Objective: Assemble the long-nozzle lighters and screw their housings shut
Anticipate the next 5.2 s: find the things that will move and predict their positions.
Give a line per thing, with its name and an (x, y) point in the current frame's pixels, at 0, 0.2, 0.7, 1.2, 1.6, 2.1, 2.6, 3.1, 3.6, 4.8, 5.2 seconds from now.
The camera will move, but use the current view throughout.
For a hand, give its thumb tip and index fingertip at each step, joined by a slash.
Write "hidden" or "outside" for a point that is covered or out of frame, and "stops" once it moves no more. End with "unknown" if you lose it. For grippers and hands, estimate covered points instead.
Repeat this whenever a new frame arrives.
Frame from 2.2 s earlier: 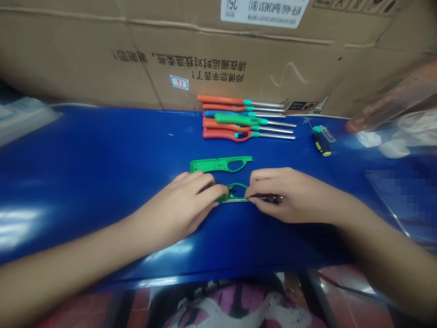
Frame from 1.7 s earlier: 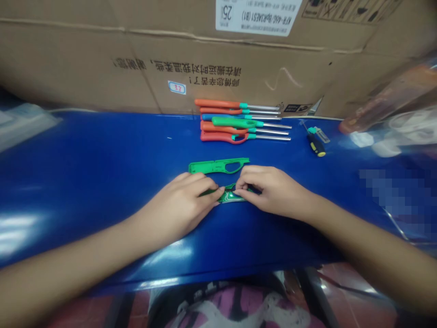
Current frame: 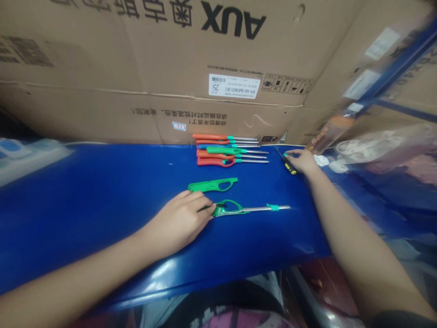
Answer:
small teal trigger piece: hidden hidden (257, 166) (251, 170) (240, 181) (228, 204) (225, 205) stops
small clear gas cartridge: (293, 159) (293, 159) (293, 159) (293, 159) (293, 159) (293, 159) (293, 159) (293, 159) (293, 159) (291, 157) (264, 147)
left hand: (213, 215)/(216, 212) (212, 216)/(220, 206) (212, 215)/(219, 212) (212, 214)/(221, 208) (212, 213)/(220, 205) (212, 212)/(220, 204) (213, 216)/(220, 208) (212, 215)/(220, 207) (212, 215)/(226, 202) (212, 217)/(220, 205) (212, 214)/(219, 210)
right hand: (284, 154)/(287, 153) (285, 156)/(289, 157) (253, 161)/(256, 164) (254, 168)/(255, 167) (245, 184)/(247, 185) (237, 206)/(239, 209) (234, 209)/(238, 214) (234, 207)/(238, 214) (236, 208)/(241, 216) (292, 161)/(293, 163) (266, 152)/(269, 152)

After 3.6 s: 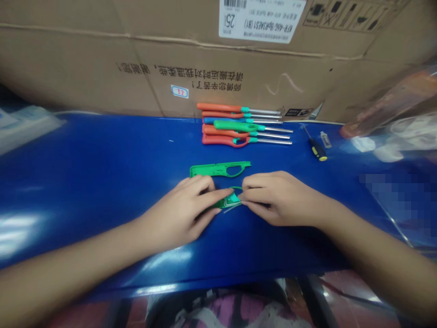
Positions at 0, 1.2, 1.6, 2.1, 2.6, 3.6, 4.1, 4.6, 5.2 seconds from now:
small clear gas cartridge: (326, 140) (323, 138) (290, 122) (223, 185) (204, 182) (219, 190) (219, 193) stops
left hand: (216, 206)/(234, 192) (215, 209)/(226, 194) (215, 206)/(225, 199) (225, 192)/(234, 190) (214, 185)/(220, 178) (217, 189)/(224, 193) (218, 191)/(227, 195) (221, 191)/(226, 199) (220, 193)/(227, 200)
right hand: (247, 200)/(252, 209) (323, 143)/(324, 145) (293, 129)/(296, 130) (226, 201)/(232, 197) (238, 210)/(234, 210) (232, 193)/(236, 194) stops

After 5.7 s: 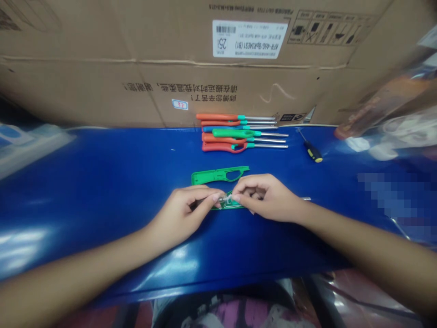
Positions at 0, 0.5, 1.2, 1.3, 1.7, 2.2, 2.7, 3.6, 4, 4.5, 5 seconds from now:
small clear gas cartridge: (221, 199) (221, 199) (221, 196) (221, 196) (221, 195) (221, 195) (221, 195) (212, 195) (208, 203) stops
left hand: (222, 197)/(228, 203) (221, 197)/(228, 202) (220, 194)/(226, 200) (220, 194)/(226, 199) (220, 193)/(226, 198) (221, 193)/(225, 199) (221, 193)/(225, 199) (217, 202)/(222, 191) (214, 207)/(220, 204) (211, 208)/(213, 206) (207, 207)/(212, 206)
right hand: (233, 199)/(236, 203) (232, 199)/(234, 203) (231, 194)/(232, 197) (231, 194)/(232, 197) (229, 194)/(231, 198) (232, 193)/(233, 195) (231, 196)/(233, 199) (233, 191)/(232, 195) (235, 189)/(233, 193) (240, 204)/(229, 200) (239, 203)/(230, 202)

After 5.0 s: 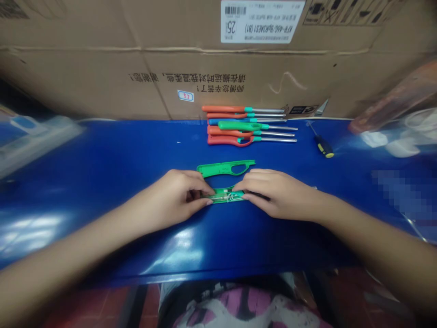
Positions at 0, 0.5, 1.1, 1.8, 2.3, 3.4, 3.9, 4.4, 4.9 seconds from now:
green lighter body with long metal nozzle: (234, 196) (234, 196) (232, 195) (235, 193) (238, 191) stops
green housing cover: (225, 169) (225, 169) (225, 169) (225, 169) (225, 169) (224, 168) (228, 167) (229, 183) (231, 184)
left hand: (212, 200)/(216, 198) (214, 200)/(217, 200) (210, 198)/(214, 198) (217, 197)/(223, 190) (217, 203)/(237, 198) (221, 200)/(236, 193) (213, 183)/(224, 164) (219, 194)/(227, 176) (217, 194)/(226, 176)
right hand: (245, 196)/(235, 195) (245, 196)/(235, 195) (246, 210)/(225, 198) (252, 196)/(238, 187) (253, 194)/(241, 194) (255, 174)/(236, 172) (252, 165)/(254, 164) (253, 173)/(237, 169) (247, 191)/(234, 173)

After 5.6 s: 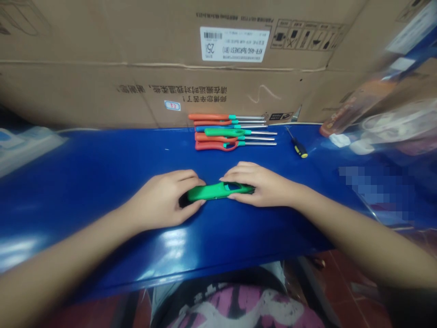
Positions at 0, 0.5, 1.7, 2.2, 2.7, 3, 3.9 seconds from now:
green lighter body with long metal nozzle: (225, 195) (226, 194) (229, 193) (227, 188) (226, 182) (224, 191) (222, 183)
green housing cover: (216, 190) (216, 190) (221, 191) (219, 187) (215, 181) (215, 188) (213, 184)
left hand: (201, 200)/(206, 191) (202, 200)/(207, 190) (208, 201)/(212, 188) (207, 198)/(211, 193) (208, 182)/(203, 193) (209, 184)/(219, 187) (206, 195)/(214, 186)
right hand: (231, 198)/(219, 186) (231, 198)/(222, 187) (235, 197)/(227, 186) (233, 192)/(231, 190) (233, 186)/(225, 174) (229, 198)/(220, 187) (235, 184)/(238, 184)

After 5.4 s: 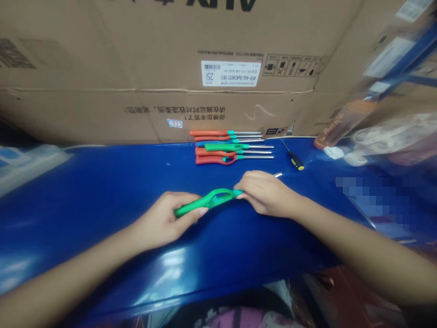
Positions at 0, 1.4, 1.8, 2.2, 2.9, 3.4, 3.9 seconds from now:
green lighter body with long metal nozzle: (217, 199) (235, 202) (230, 207) (227, 207) (240, 210) stops
green housing cover: (208, 201) (225, 203) (221, 207) (219, 207) (232, 211) stops
small teal trigger piece: (215, 200) (238, 203) (239, 204) (241, 206) (244, 208) stops
black and yellow screwdriver: (295, 160) hidden (183, 171) (177, 168) (241, 172) (242, 176) (242, 176)
tiny silver screw: (168, 164) (168, 164) (168, 164) (165, 165) (215, 196) (213, 207) (213, 208)
left hand: (208, 211)/(197, 223) (209, 216)/(207, 200) (212, 223)/(207, 208) (213, 223)/(207, 208) (218, 220)/(214, 199) (214, 213)/(214, 206) (212, 211)/(212, 211)

